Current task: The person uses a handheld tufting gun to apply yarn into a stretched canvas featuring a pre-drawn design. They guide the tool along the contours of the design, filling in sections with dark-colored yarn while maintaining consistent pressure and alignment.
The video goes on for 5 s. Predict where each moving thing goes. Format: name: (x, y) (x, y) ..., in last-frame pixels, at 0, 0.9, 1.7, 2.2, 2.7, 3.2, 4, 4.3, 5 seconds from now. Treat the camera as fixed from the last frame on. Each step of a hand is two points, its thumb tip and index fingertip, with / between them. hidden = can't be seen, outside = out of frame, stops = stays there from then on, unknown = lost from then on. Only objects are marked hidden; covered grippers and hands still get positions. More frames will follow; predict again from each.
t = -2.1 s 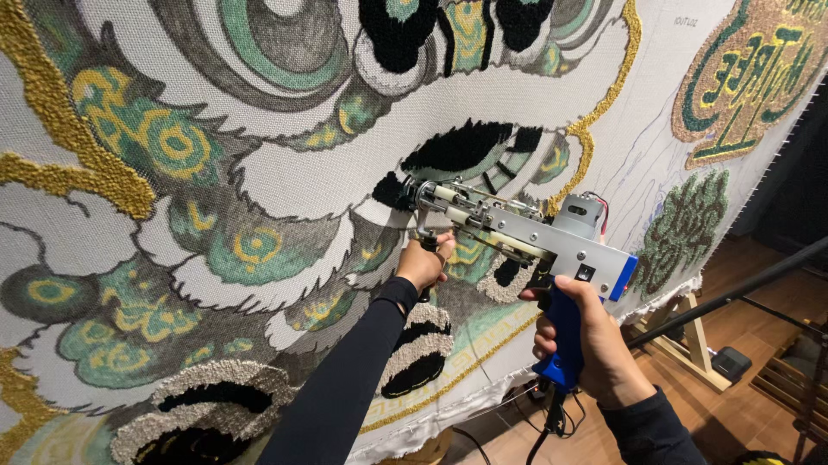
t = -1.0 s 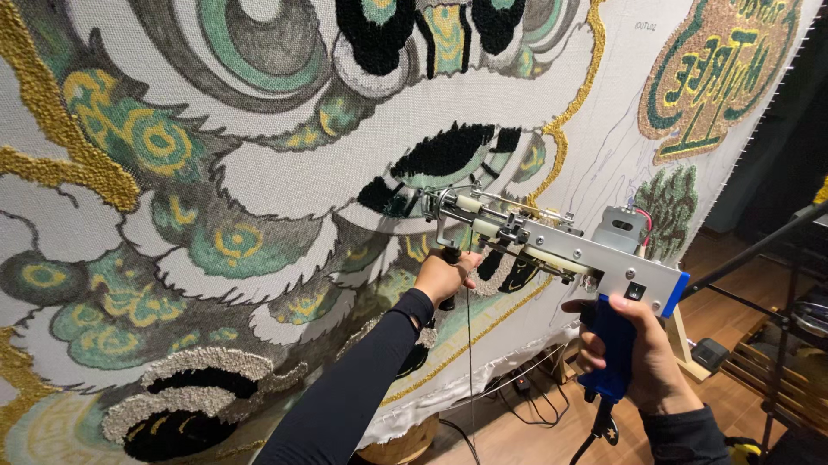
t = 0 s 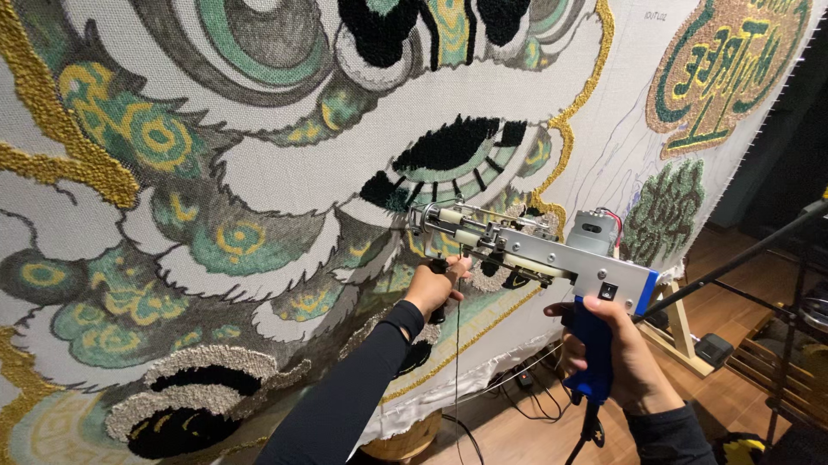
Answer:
tufting gun with blue handle: (543, 256) (503, 242) (507, 233) (510, 230) (514, 228) (514, 227) (564, 247) (593, 254) (551, 256)
left hand: (468, 259)/(468, 261) (430, 242)/(428, 247) (431, 235)/(430, 241) (433, 229)/(432, 237) (435, 226)/(433, 235) (434, 226)/(434, 232) (475, 247)/(478, 249) (494, 254)/(493, 256) (469, 258)/(468, 258)
right hand: (591, 300)/(550, 313) (512, 283)/(497, 297) (522, 271)/(501, 295) (528, 266)/(505, 288) (533, 266)/(510, 289) (531, 264)/(508, 287) (609, 291)/(578, 313) (642, 304)/(587, 308) (595, 299)/(555, 312)

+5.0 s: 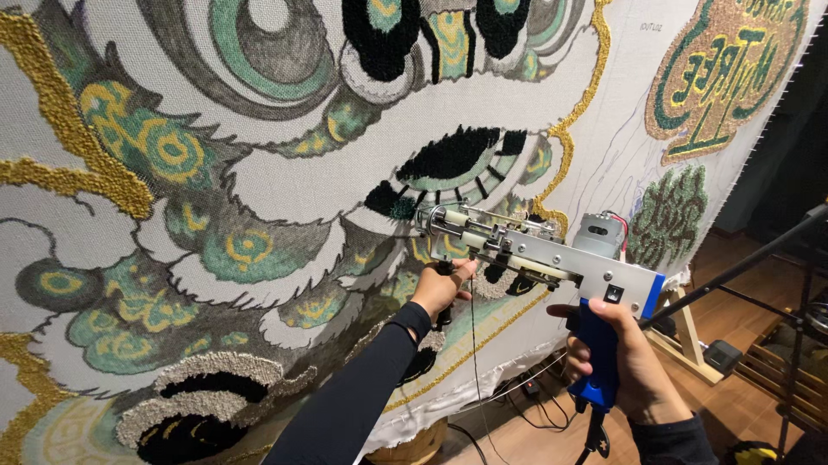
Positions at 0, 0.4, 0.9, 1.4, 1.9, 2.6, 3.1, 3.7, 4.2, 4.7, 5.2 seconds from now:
tufting gun with blue handle: (554, 260) (549, 259) (529, 250) (491, 252) (500, 241) (507, 238) (512, 236) (570, 249) (580, 266) (569, 273) (581, 274)
left hand: (473, 263)/(473, 263) (472, 264)/(470, 262) (459, 257)/(460, 257) (430, 245)/(429, 249) (427, 241)/(425, 252) (432, 237)/(424, 260) (441, 237)/(440, 240) (482, 255)/(482, 259) (492, 265)/(485, 262) (470, 261)/(455, 274) (416, 203)/(410, 187)
right hand: (598, 301)/(558, 315) (593, 303)/(551, 313) (562, 293)/(530, 308) (499, 294)/(502, 303) (517, 281)/(495, 302) (526, 275)/(499, 297) (532, 275)/(500, 291) (614, 289)/(570, 300) (630, 317)/(576, 323) (615, 329)/(564, 335) (626, 336)/(573, 336)

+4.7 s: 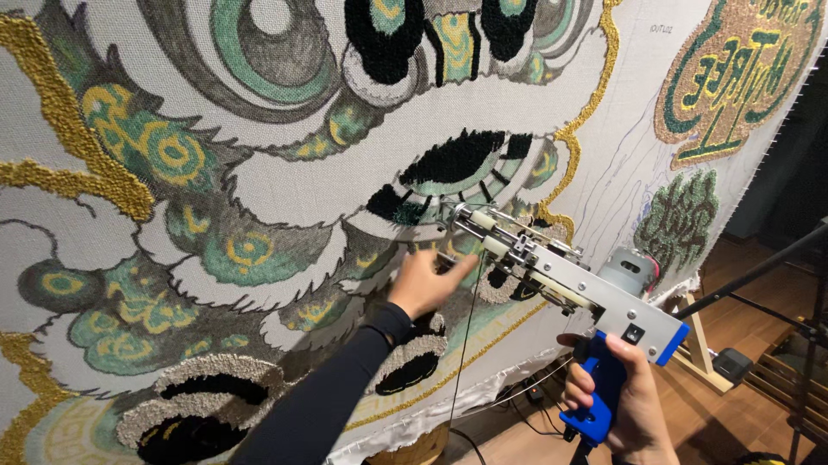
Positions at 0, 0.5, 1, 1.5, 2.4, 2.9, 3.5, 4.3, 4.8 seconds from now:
tufting gun with blue handle: (569, 280) (582, 281) (567, 287) (558, 288) (557, 290) (566, 298) (558, 297) (552, 294) (547, 295)
left hand: (469, 266)/(455, 278) (416, 206)/(410, 189) (409, 201)/(412, 189) (409, 192)/(411, 192) (415, 225)/(403, 186) (415, 267)/(413, 229) (472, 294)/(468, 264) (473, 293)/(472, 296) (473, 294)/(471, 294)
right hand: (615, 339)/(563, 343) (626, 347)/(573, 344) (608, 349)/(558, 350) (601, 348)/(551, 351) (601, 351)/(550, 352) (612, 362)/(556, 360) (603, 360)/(549, 361) (602, 349)/(553, 357) (591, 348)/(545, 356)

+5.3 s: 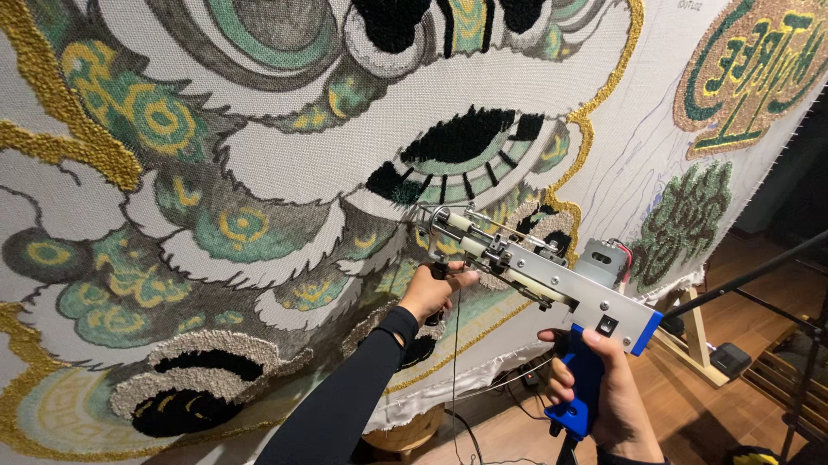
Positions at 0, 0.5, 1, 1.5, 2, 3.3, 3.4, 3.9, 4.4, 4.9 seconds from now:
tufting gun with blue handle: (546, 276) (524, 257) (506, 249) (506, 246) (505, 243) (589, 266) (594, 268) (574, 268) (565, 264) (555, 259)
left hand: (474, 275)/(466, 268) (457, 257)/(453, 254) (437, 237)/(430, 251) (435, 234)/(434, 242) (435, 233)/(433, 241) (497, 264)/(498, 265) (499, 267)/(498, 268) (491, 270)/(489, 270) (486, 268)/(484, 271) (479, 263)/(476, 266)
right hand: (589, 332)/(542, 338) (552, 306)/(531, 319) (520, 294)/(502, 310) (518, 289)/(500, 305) (520, 289)/(498, 303) (643, 325)/(600, 329) (646, 324)/(606, 335) (624, 324)/(574, 322) (612, 319)/(566, 317) (600, 313)/(555, 313)

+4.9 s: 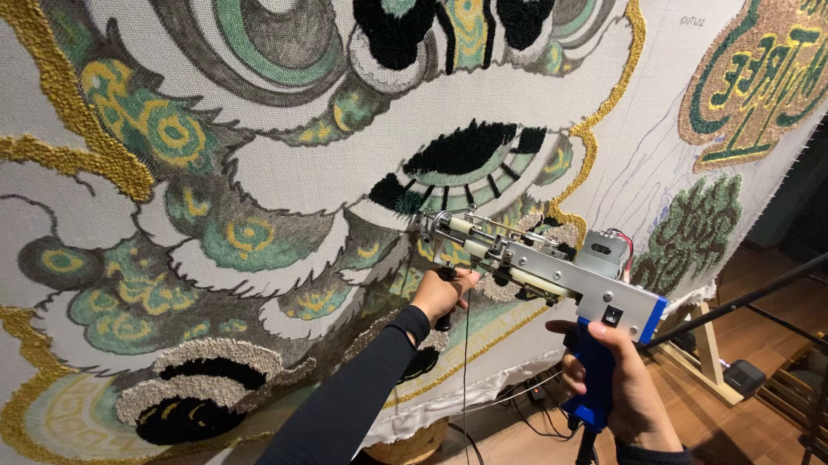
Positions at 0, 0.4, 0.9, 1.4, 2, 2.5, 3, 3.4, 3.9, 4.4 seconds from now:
tufting gun with blue handle: (552, 273) (561, 279) (565, 280) (558, 276) (534, 265) (520, 255) (518, 255) (515, 252) (518, 249) (520, 246)
left hand: (477, 276)/(475, 278) (483, 282)/(479, 282) (486, 283)/(483, 287) (482, 281)/(480, 284) (465, 266)/(463, 274) (456, 263)/(453, 270) (452, 257)/(452, 258) (450, 250)/(449, 255) stops
right hand: (596, 327)/(552, 327) (607, 335)/(563, 336) (612, 337)/(561, 336) (603, 329)/(557, 328) (567, 311)/(549, 323) (542, 302)/(529, 314) (537, 299)/(517, 314) (536, 297)/(515, 314) (537, 294)/(517, 313) (543, 288)/(518, 303)

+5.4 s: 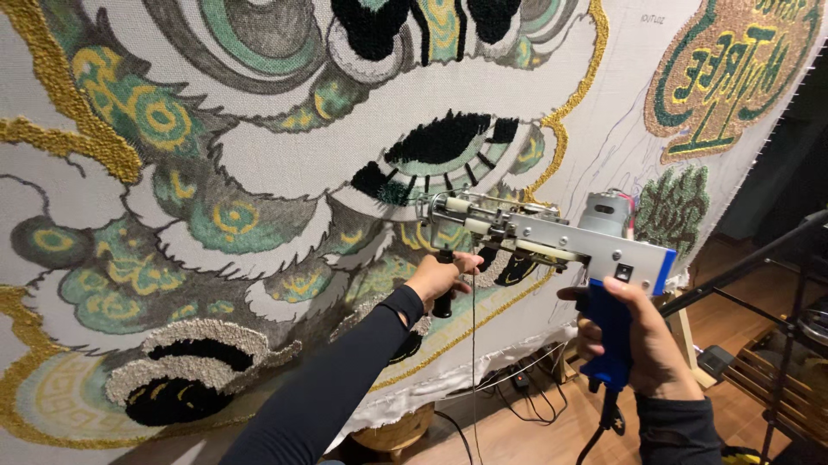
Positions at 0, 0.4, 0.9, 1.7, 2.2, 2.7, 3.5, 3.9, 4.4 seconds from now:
tufting gun with blue handle: (561, 240) (583, 243) (555, 251) (536, 246) (516, 237) (497, 238) (501, 231) (502, 231) (546, 241)
left hand: (475, 261)/(479, 267) (487, 261)/(484, 270) (470, 271)/(466, 280) (459, 264)/(457, 271) (451, 253)/(449, 257) (431, 246)/(431, 253) (428, 232)/(422, 246) (430, 232)/(424, 246) (469, 248)/(461, 236)
right hand: (611, 280)/(583, 303) (633, 286)/(594, 302) (601, 291)/(559, 305) (578, 282)/(539, 297) (551, 272)/(519, 285) (517, 274)/(504, 291) (521, 266)/(501, 286) (524, 266)/(499, 285) (588, 282)/(555, 299)

